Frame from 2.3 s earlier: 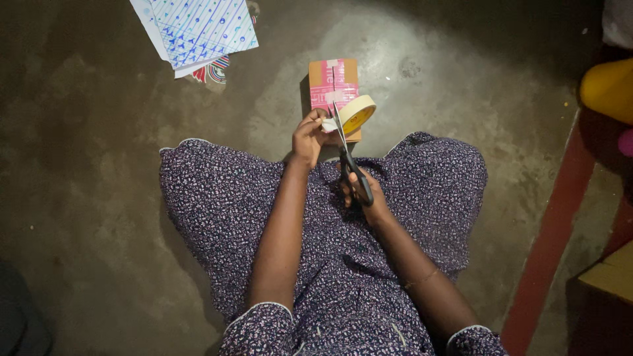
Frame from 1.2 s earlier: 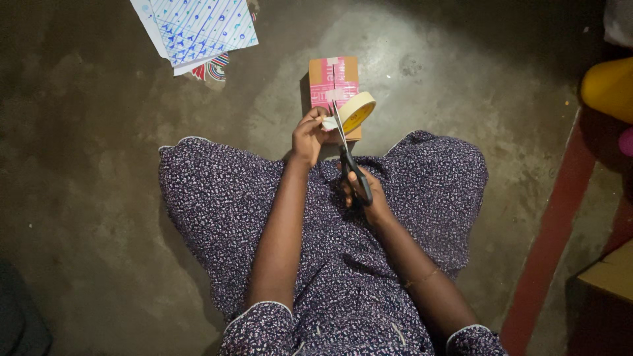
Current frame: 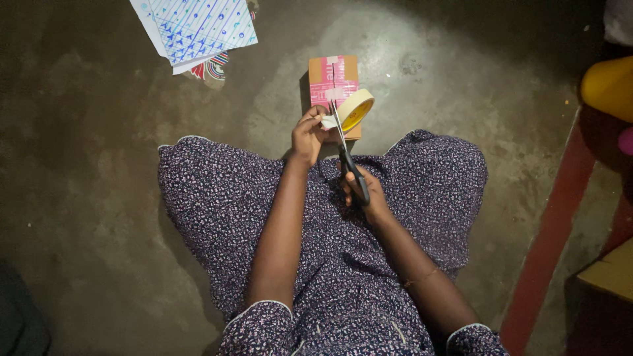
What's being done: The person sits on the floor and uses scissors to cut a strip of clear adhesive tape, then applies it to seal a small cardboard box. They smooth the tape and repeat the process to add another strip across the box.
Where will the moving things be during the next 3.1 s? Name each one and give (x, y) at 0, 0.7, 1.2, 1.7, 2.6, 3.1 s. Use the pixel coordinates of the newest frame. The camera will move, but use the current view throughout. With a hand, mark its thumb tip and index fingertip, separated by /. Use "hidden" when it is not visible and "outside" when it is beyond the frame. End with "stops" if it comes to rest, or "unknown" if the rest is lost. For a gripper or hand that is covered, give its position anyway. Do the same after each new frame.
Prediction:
black-handled scissors: (346, 154) (346, 154) (350, 152) (353, 152) (385, 119) (389, 110)
right hand: (348, 173)/(339, 168) (345, 176)/(341, 166) (347, 175)/(343, 163) (350, 175)/(345, 163) (373, 136)/(373, 131) (377, 130)/(380, 122)

